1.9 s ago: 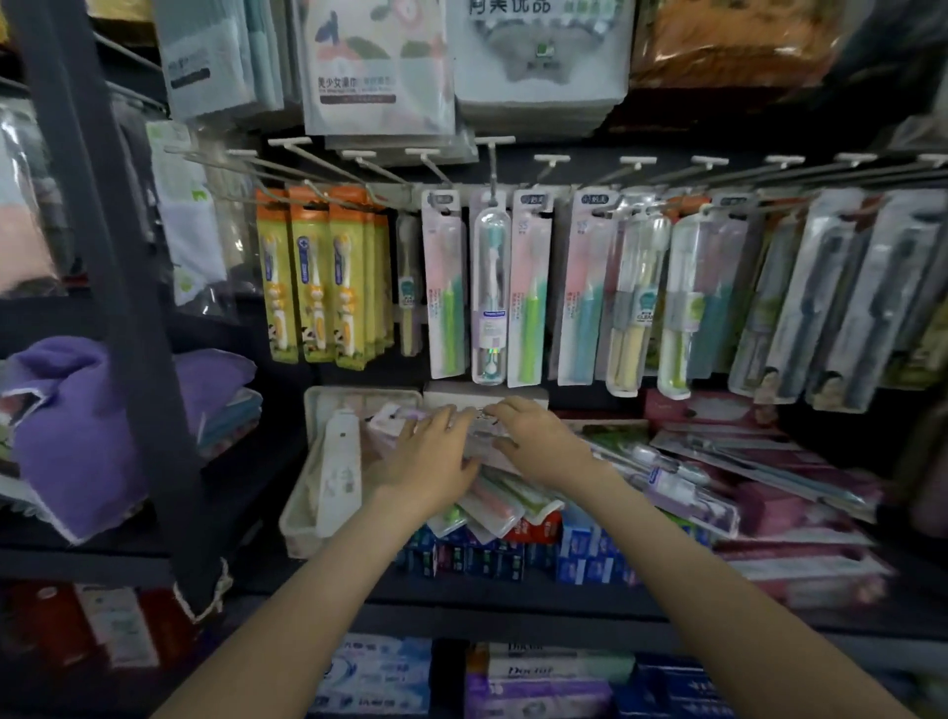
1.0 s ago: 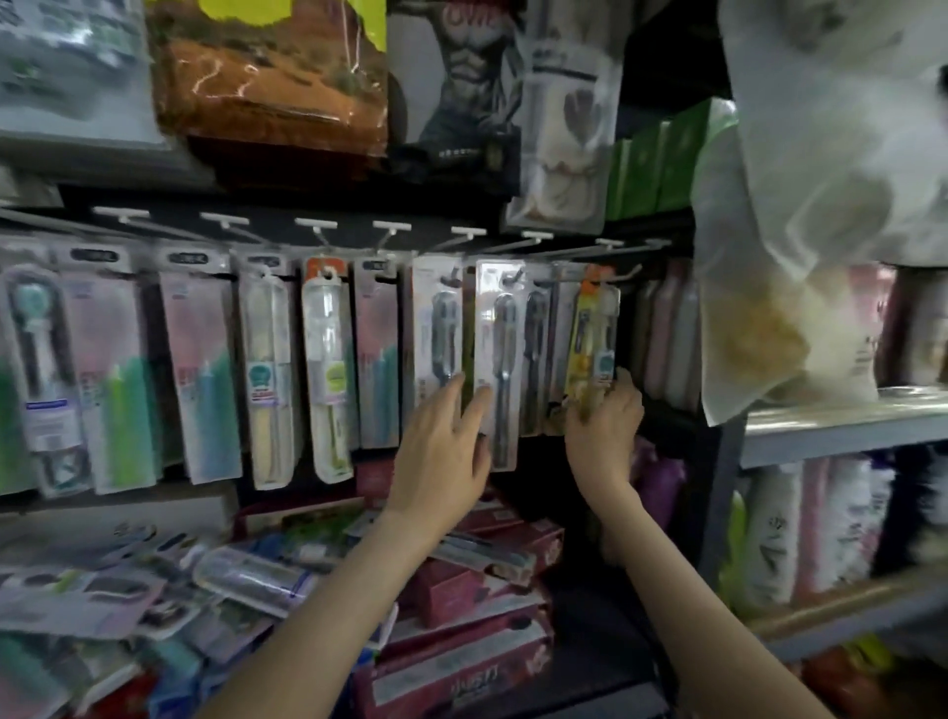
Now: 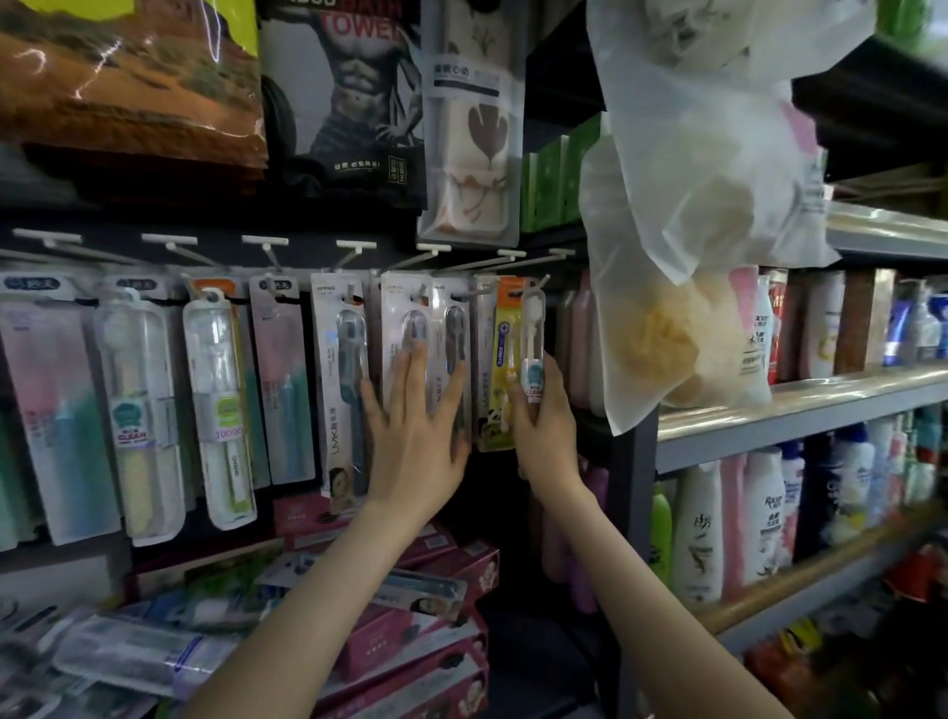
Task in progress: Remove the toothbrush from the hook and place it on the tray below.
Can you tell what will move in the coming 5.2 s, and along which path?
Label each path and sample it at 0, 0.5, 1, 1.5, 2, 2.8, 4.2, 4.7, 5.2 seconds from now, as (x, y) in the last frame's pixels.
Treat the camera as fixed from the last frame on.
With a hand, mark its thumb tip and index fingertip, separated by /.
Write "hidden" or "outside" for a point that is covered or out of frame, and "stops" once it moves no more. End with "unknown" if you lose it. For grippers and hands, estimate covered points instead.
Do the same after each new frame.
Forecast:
cream toothbrush in clear case with teal label: (533, 365) (474, 402) (254, 599) (233, 611) (224, 611) stops
yellow children's toothbrush pack with orange top: (502, 363) (502, 363) (502, 363) (502, 363) (502, 363) (511, 350) outside outside outside
left hand: (457, 434)/(458, 363) (437, 452)/(430, 385) (176, 594)/(159, 555) (228, 627)/(215, 561) (368, 491)/(363, 427) (425, 438)/(429, 366) unknown
right hand: (513, 381)/(539, 350) (488, 430)/(486, 385) (305, 597)/(288, 559) (274, 606)/(260, 562) (448, 449)/(448, 436) (497, 395)/(533, 359) outside outside outside

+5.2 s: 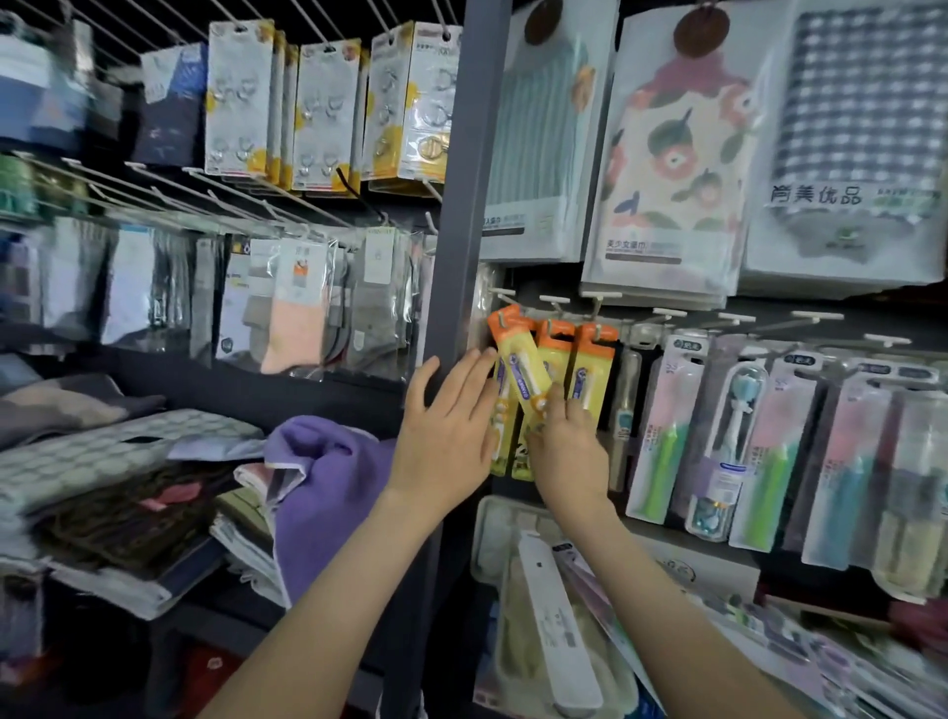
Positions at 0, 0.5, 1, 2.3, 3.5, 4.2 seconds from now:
yellow children's toothbrush pack with orange top: (526, 374) (518, 386) (574, 407) hidden hidden hidden
left hand: (484, 416)/(484, 378) (481, 415)/(488, 381) (697, 478)/(690, 440) outside outside outside
right hand: (536, 435)/(557, 385) (501, 427)/(544, 397) (745, 479)/(753, 423) outside outside outside

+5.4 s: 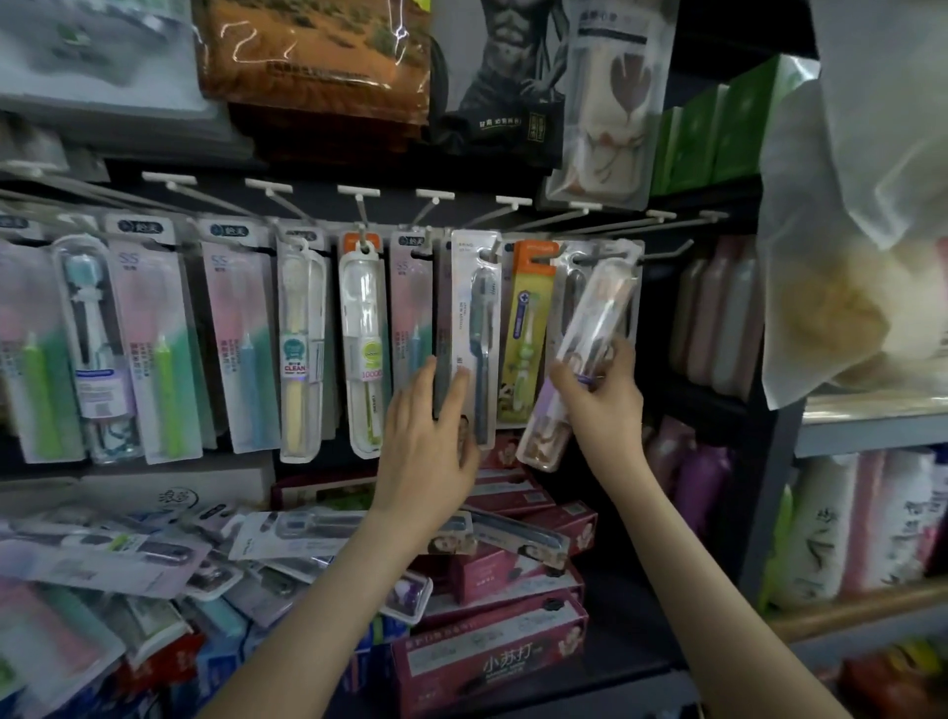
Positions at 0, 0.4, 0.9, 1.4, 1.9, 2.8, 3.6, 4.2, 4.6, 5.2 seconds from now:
toothbrush in clear case with purple label: (581, 360) (507, 484) (493, 485) (538, 504) stops
green children's toothbrush in yellow pack: (526, 334) (526, 334) (526, 334) (526, 334) (534, 319) (483, 382) (453, 396) (261, 677) outside hidden
blue children's toothbrush in yellow pack: hidden hidden hidden hidden hidden (527, 335) (545, 353) (370, 632) outside hidden
left hand: (468, 441)/(456, 373) (417, 494)/(409, 428) (440, 502)/(448, 435) (491, 402)/(494, 341) (473, 381)/(481, 311) (469, 364)/(475, 363) (440, 366)/(448, 364) (262, 604)/(265, 624) outside unknown
right hand: (557, 357)/(594, 329) (518, 513)/(511, 462) (509, 496)/(510, 463) (543, 395)/(556, 379) (518, 332)/(552, 288) (554, 347)/(584, 314) (550, 379)/(564, 331) (367, 632)/(384, 564) outside unknown

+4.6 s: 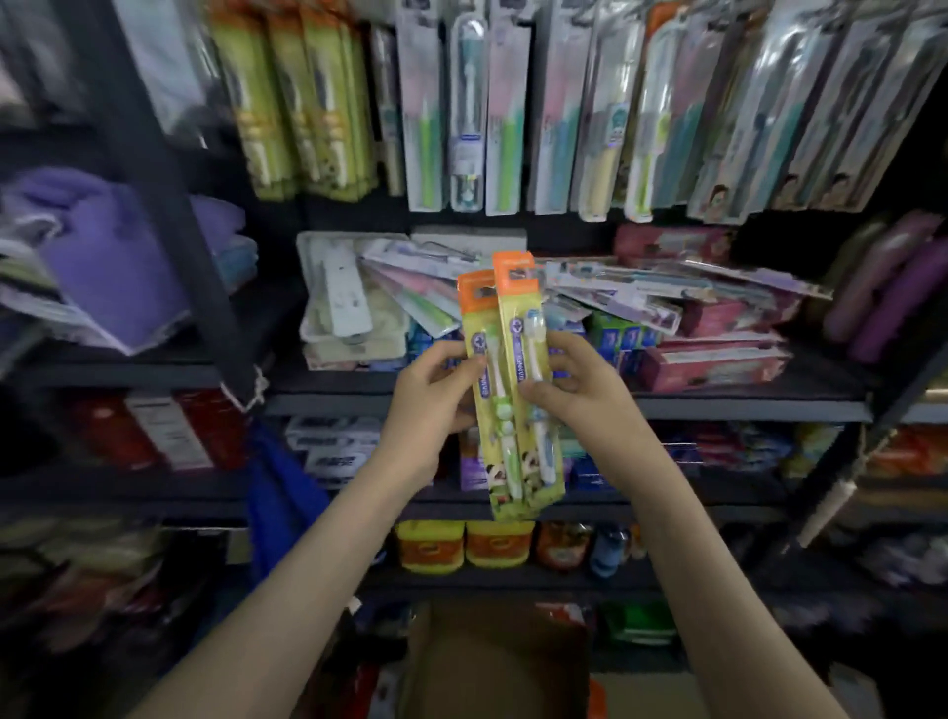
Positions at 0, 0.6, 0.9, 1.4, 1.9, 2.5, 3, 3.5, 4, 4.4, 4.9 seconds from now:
green children's toothbrush in yellow pack: (493, 397) (402, 445) (244, 286) (138, 102) (142, 111) (193, 104) (283, 102) (293, 102) stops
blue children's toothbrush in yellow pack: (530, 378) (450, 424) (360, 285) (280, 103) (291, 98) (182, 1) (182, 1) hidden hidden hidden hidden
left hand: (484, 354)/(487, 356) (419, 419)/(418, 394) (257, 271)/(257, 264) (143, 80)/(141, 70) (140, 84)/(138, 75) (166, 53)/(197, 99) (164, 71)/outside (186, 99)/(184, 59) (203, 129)/(207, 99) (429, 262)/(428, 204) (809, 330)/(793, 264)
right hand: (521, 374)/(536, 334) (433, 416)/(431, 358) (354, 274)/(362, 227) (305, 131)/(304, 79) (286, 94)/(319, 49) (163, 105)/(188, 28) (290, 150)/(292, 66) (276, 106)/(326, 54) (297, 146)/(310, 82) (451, 202)/(453, 146) (895, 306)/(903, 266)

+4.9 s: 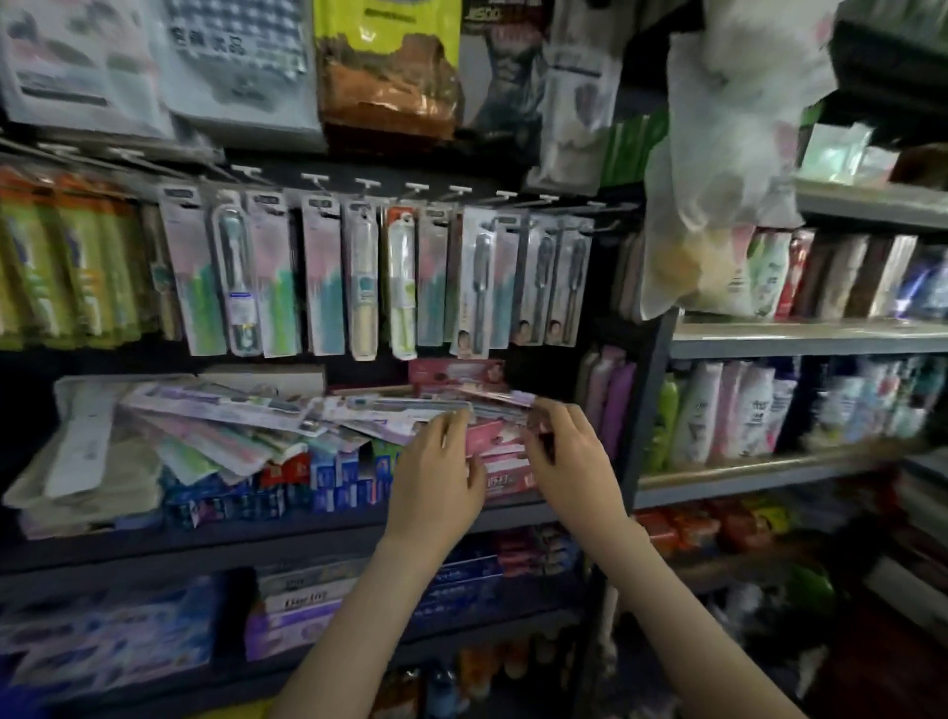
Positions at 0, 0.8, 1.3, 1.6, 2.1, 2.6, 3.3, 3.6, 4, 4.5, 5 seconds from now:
blue-gray toothbrush on white card: (476, 282) (476, 282) (476, 282) (475, 280) (461, 306) (462, 387) (498, 399) (498, 399) (498, 399) (498, 399) hidden
teal toothbrush in clear case: hidden hidden hidden hidden (489, 273) (489, 273) (487, 280) (490, 281) (499, 276) (518, 279) (483, 369)
left hand: (478, 450)/(463, 398) (455, 368)/(442, 330) (454, 348)/(442, 304) (459, 322)/(447, 281) (462, 327)/(455, 285) (455, 384)/(446, 357) (462, 330)/(452, 301) (461, 317)/(452, 287) (483, 324)/(469, 288) (488, 324)/(489, 295) (436, 398)/(434, 372)
right hand: (525, 428)/(530, 397) (508, 359)/(525, 330) (480, 317)/(507, 286) (471, 293)/(488, 270) (476, 331)/(479, 286) (476, 385)/(459, 370) (464, 288)/(483, 273) (467, 290)/(478, 281) (476, 295)/(483, 287) (495, 295)/(506, 284) (471, 386)/(479, 368)

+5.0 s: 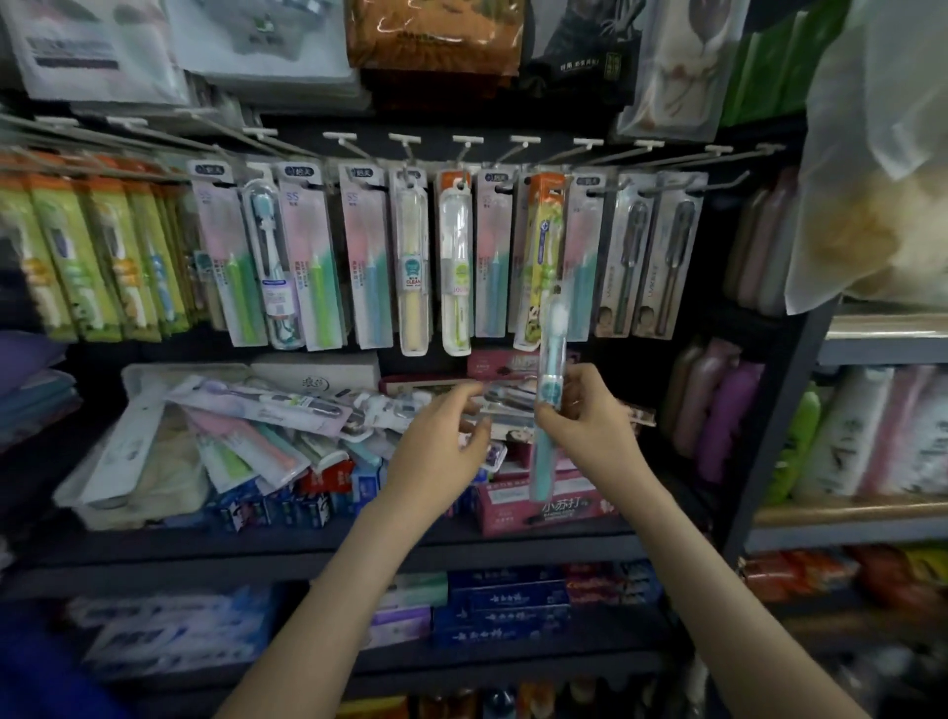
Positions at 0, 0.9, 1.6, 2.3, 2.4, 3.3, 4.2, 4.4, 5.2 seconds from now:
teal toothbrush in clear case: (550, 393) (70, 372) outside outside (6, 250) (13, 249) (117, 248) (130, 250) (100, 239)
left hand: (489, 415)/(489, 380) (47, 396)/(41, 347) outside outside outside outside outside outside (119, 310)/(129, 285)
right hand: (535, 401)/(546, 377) (143, 375)/(164, 268) (70, 264)/(98, 188) (73, 273)/(98, 203) (88, 271)/(119, 204) (79, 264)/(121, 206) (149, 261)/(179, 215) (160, 263)/(185, 217) (201, 297)/(209, 250)

